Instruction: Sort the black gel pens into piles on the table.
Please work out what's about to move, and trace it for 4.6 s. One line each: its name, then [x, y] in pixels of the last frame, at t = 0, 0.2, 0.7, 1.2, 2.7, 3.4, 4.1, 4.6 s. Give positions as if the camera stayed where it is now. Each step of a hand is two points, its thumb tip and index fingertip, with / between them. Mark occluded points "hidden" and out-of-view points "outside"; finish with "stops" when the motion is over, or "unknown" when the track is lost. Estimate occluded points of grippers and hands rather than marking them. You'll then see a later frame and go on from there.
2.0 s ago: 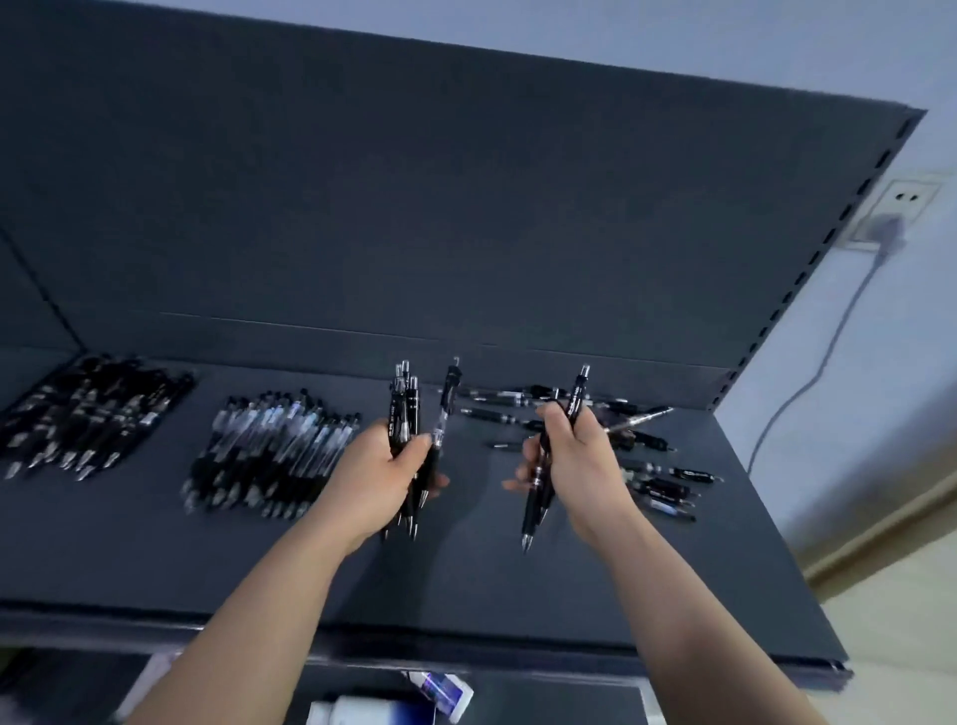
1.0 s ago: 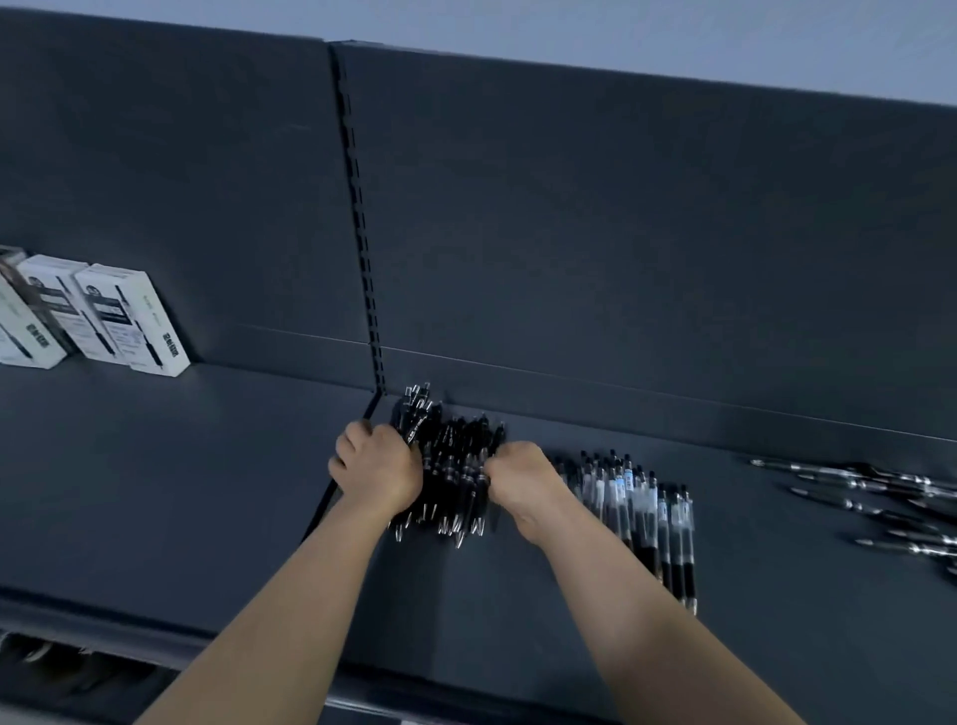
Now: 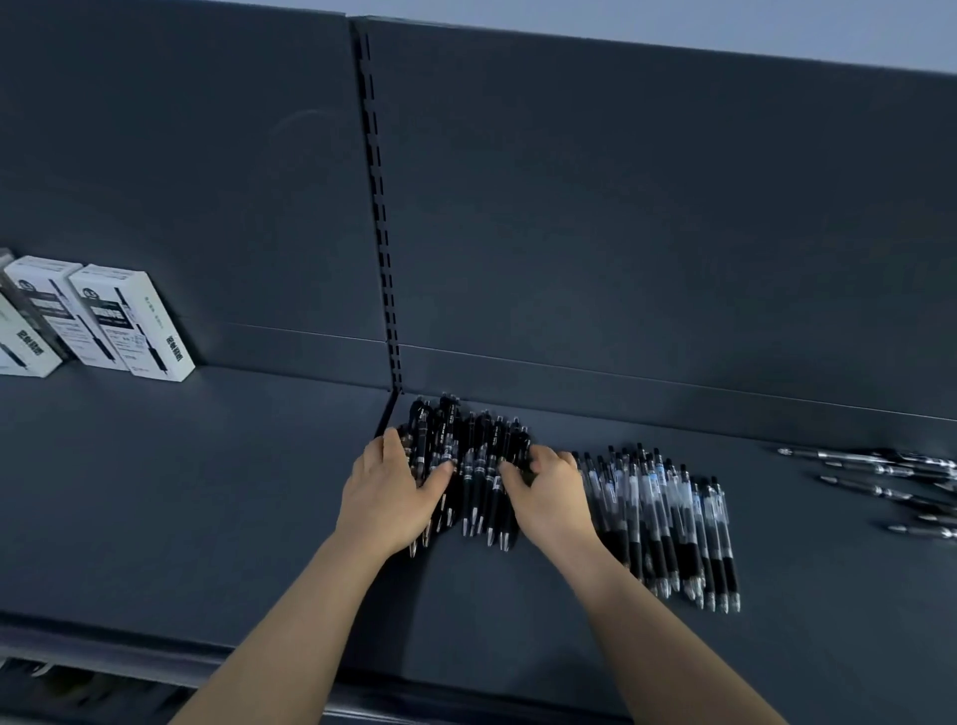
left hand: [448, 457]/[388, 419] [450, 459]/[391, 422] [463, 449]/[415, 406] [708, 486]/[675, 440] outside outside outside outside
right hand: [508, 457]/[532, 441] [505, 461]/[524, 467] [518, 468]/[534, 458] [768, 497]/[775, 472] outside outside outside outside

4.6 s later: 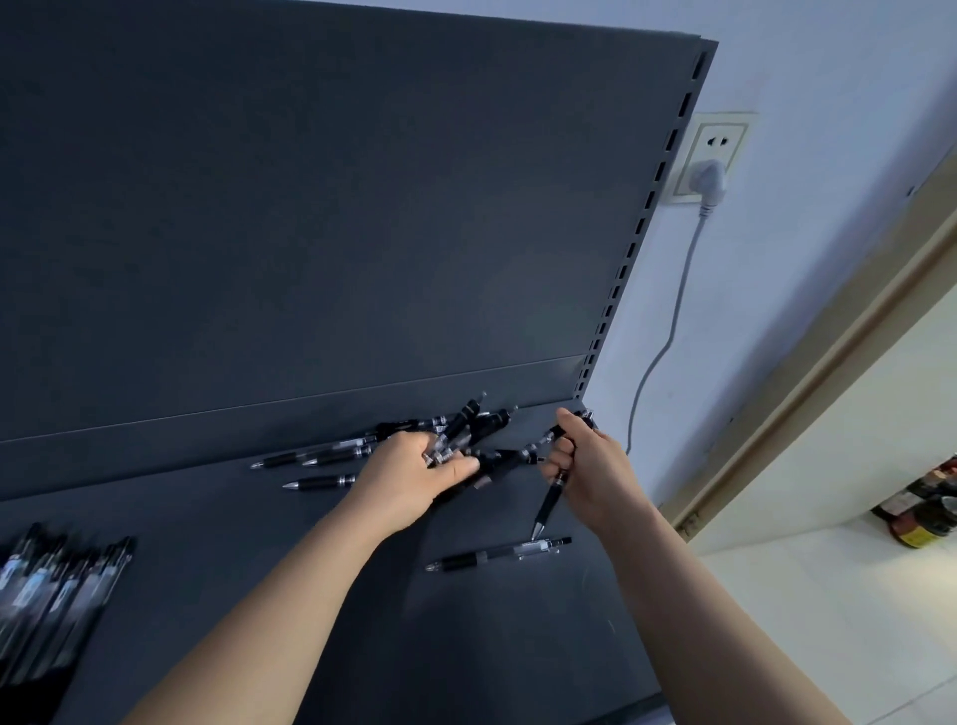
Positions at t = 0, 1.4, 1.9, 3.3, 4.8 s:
bunch of black gel pens: [453, 444] [392, 481] [268, 486] outside hidden
bunch of black gel pens: [561, 475] [498, 495] [412, 486] outside hidden
left hand: [473, 460]/[450, 473] [407, 507]/[370, 513] [283, 504]/[275, 519] outside outside
right hand: [553, 414]/[565, 430] [460, 455]/[465, 469] [397, 439]/[387, 443] outside outside

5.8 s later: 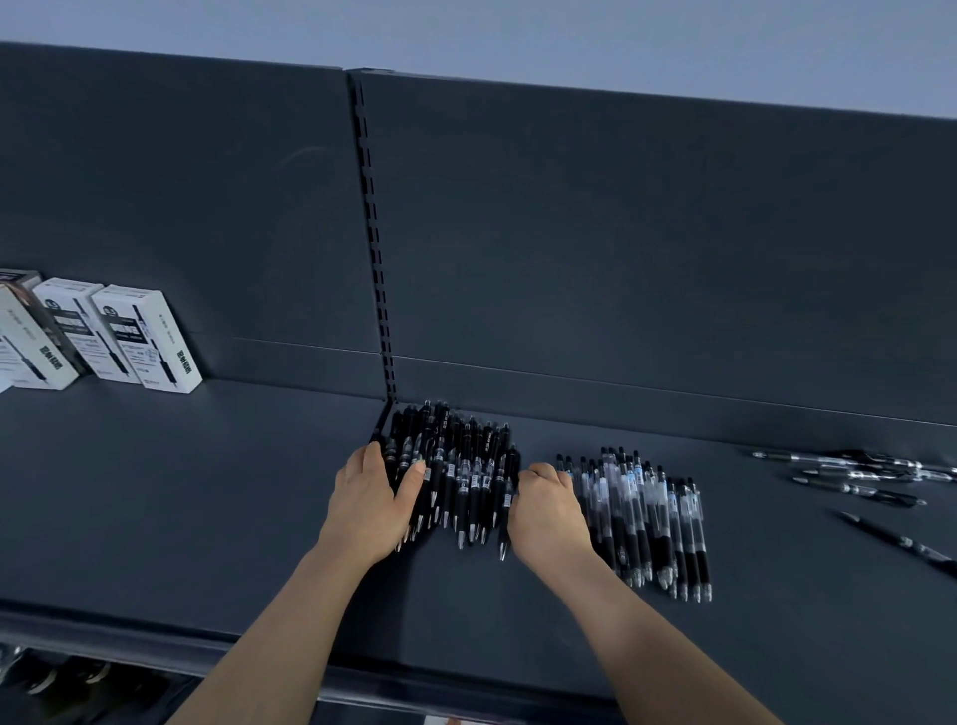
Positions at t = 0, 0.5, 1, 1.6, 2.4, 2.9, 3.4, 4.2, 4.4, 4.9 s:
clear-barrel gel pen: outside outside outside outside outside outside outside outside outside [876, 481]
clear-barrel gel pen: [797, 457] [797, 457] [797, 457] [797, 457] [850, 455] [839, 466] [875, 472] outside outside [868, 480]
left hand: [419, 461]/[373, 438] [455, 450]/[416, 414] [721, 482]/[681, 425] [882, 503]/[858, 471] [860, 469]/[851, 471] [854, 495]/[853, 489] [895, 505]/[896, 499] outside outside [896, 484]/[889, 509]
right hand: [535, 503]/[519, 495] [536, 483]/[527, 462] [778, 500]/[778, 477] outside outside outside outside outside outside outside

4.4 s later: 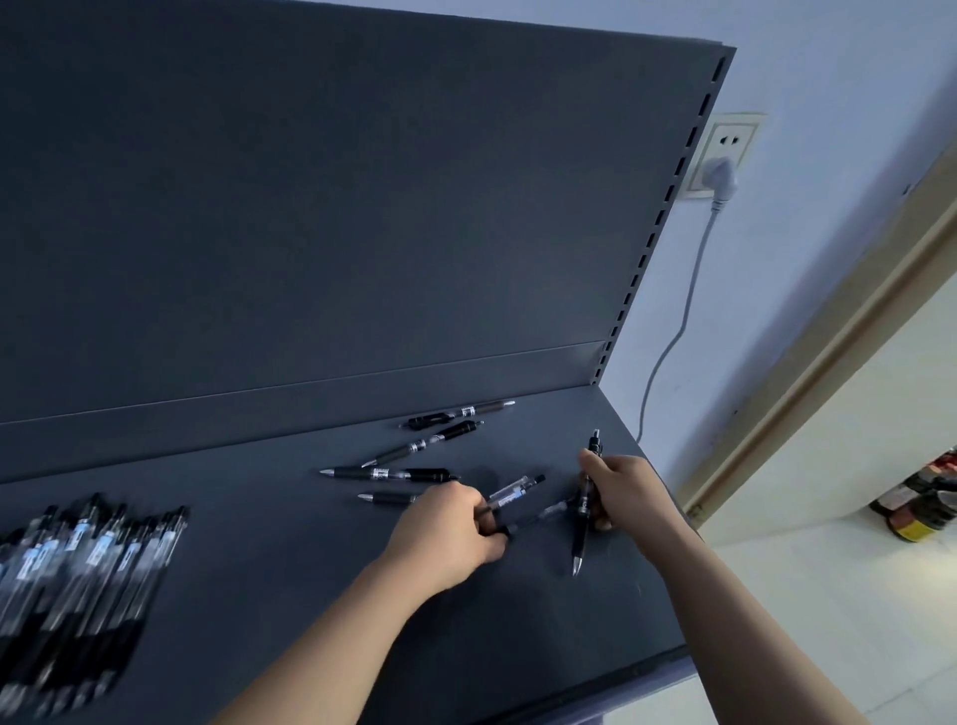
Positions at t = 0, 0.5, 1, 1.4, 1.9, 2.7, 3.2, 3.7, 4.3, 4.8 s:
clear-barrel gel pen: [523, 522] [377, 445] [348, 458] [357, 463] [382, 493] [395, 511] [364, 539] [207, 538] outside [107, 587]
clear-barrel gel pen: [487, 505] [356, 451] [333, 458] [340, 463] [364, 489] [380, 507] [345, 536] [186, 535] outside [100, 584]
bunch of black gel pens: [585, 501] [530, 486] [496, 419] [501, 431] [542, 500] [483, 526] [466, 540] [322, 560] [162, 608] [197, 618]
left hand: [506, 536]/[481, 533] [379, 448]/[375, 477] [365, 461]/[344, 461] [387, 486]/[350, 482] [411, 527]/[369, 508] [419, 527]/[384, 541] [396, 547]/[378, 582] [237, 538]/[212, 564] outside [148, 573]/[123, 565]
right hand: [583, 454]/[585, 489] [489, 501]/[508, 495] [496, 420]/[480, 421] [491, 432]/[497, 429] [543, 506]/[562, 501] [469, 502]/[473, 519] [466, 484]/[502, 527] [329, 546]/[358, 537] [206, 579]/[219, 579] [238, 585]/[246, 592]

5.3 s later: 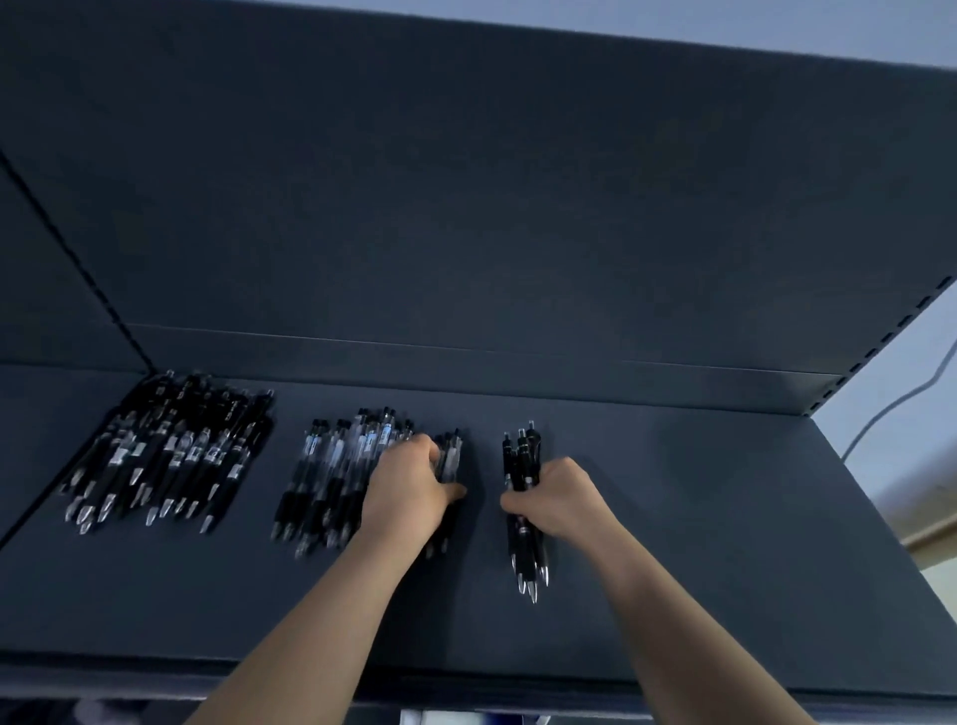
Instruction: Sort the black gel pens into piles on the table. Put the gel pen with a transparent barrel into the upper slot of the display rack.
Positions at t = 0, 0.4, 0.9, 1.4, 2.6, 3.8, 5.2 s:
bunch of black gel pens: [525, 511] [511, 490] [240, 454] [214, 459] hidden hidden hidden
bunch of clear-barrel gel pens: hidden hidden hidden hidden [270, 476] [328, 457] [308, 465]
bunch of clear-barrel gel pens: hidden hidden hidden hidden [397, 495] [425, 488] [422, 485]
left hand: [466, 482]/[439, 454] [424, 459]/[408, 447] [141, 433]/[106, 394] [135, 436]/[117, 395] [259, 442]/[268, 404] [372, 450]/[328, 457] [337, 445]/[336, 453]
right hand: [512, 502]/[539, 500] [494, 479]/[525, 471] [222, 441]/[253, 427] [186, 423]/[258, 406] [387, 450]/[420, 419] [422, 482]/[455, 475] [423, 455]/[446, 472]

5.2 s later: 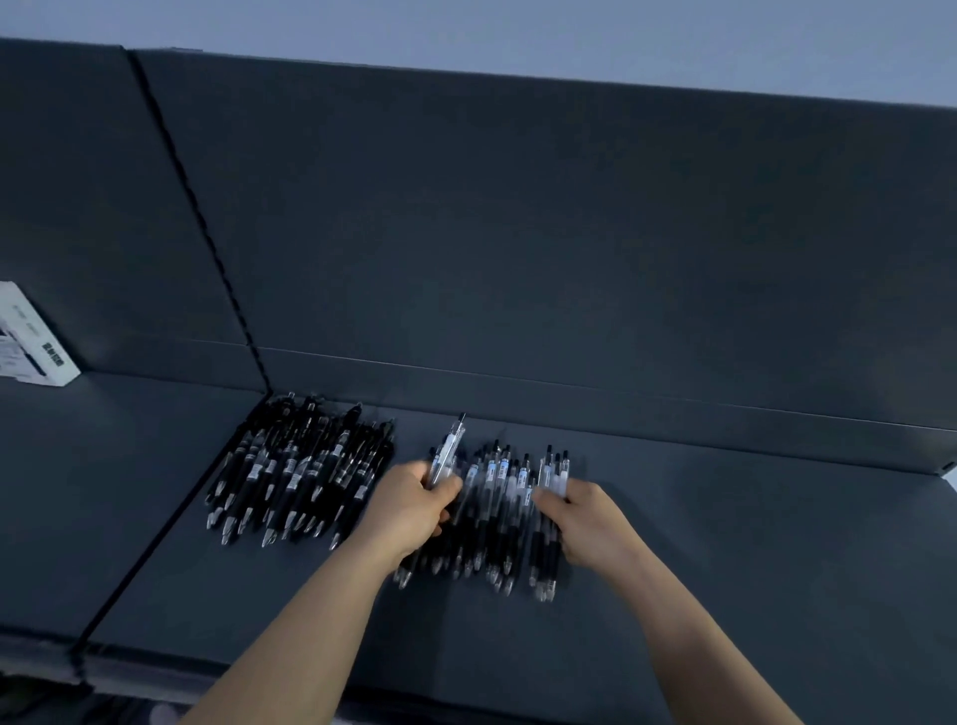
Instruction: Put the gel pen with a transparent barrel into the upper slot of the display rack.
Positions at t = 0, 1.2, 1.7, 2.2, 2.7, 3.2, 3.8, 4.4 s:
bunch of clear-barrel gel pens: [432, 493] outside outside outside outside outside outside outside
bunch of clear-barrel gel pens: [549, 523] outside outside outside hidden hidden hidden hidden
left hand: [457, 475]/[453, 483] outside outside outside outside outside outside outside
right hand: [538, 491]/[569, 511] outside outside outside outside outside outside outside

